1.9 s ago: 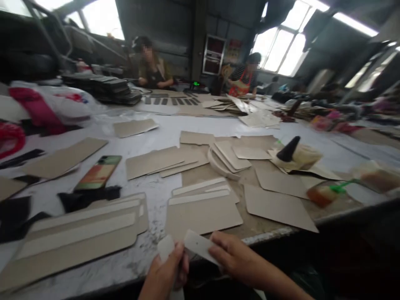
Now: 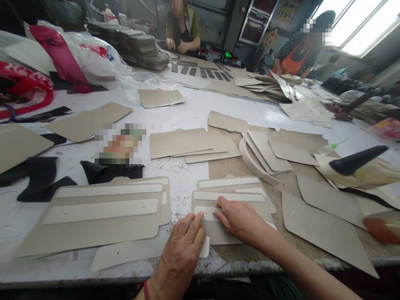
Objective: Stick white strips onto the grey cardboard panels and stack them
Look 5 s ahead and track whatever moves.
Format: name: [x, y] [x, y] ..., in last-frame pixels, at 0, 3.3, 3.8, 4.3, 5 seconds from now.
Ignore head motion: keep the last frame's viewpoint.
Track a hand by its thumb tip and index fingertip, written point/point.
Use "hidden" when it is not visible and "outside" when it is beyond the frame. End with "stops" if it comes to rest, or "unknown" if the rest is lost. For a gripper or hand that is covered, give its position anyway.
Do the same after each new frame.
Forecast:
right hand: [217, 212]/[219, 211] [269, 212]/[266, 208] [268, 212]/[267, 208] [270, 212]/[268, 205] [220, 197]/[222, 175]

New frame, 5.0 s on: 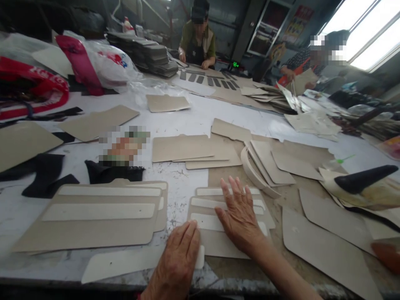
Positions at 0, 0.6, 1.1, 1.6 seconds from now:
grey cardboard panel: [222, 229] [225, 231] [230, 243] [230, 243]
wide white strip with holes: [224, 224] [227, 225] [238, 244] [248, 255]
wide white strip with holes: [141, 260] [134, 284] [172, 229] [134, 242]
left hand: [188, 248]/[201, 231] [185, 231]/[186, 213] [197, 232]/[187, 225] [175, 238]/[162, 215]
right hand: [217, 208]/[220, 185] [272, 233]/[268, 230] [296, 248]/[293, 247] [349, 271]/[325, 247]

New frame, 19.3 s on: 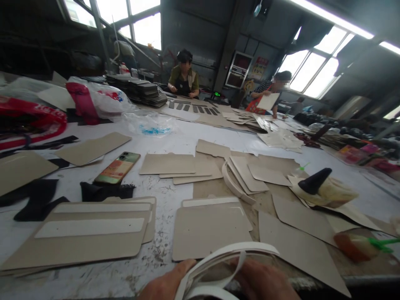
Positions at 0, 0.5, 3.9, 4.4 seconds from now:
bundle of narrow white strips: [219, 265] [225, 223] stops
narrow white strip: [213, 236] [196, 211] [204, 212] [205, 212]
right hand: [239, 271]/[232, 273] [202, 210]/[207, 217] [238, 206]/[239, 210] [244, 205]/[249, 208]

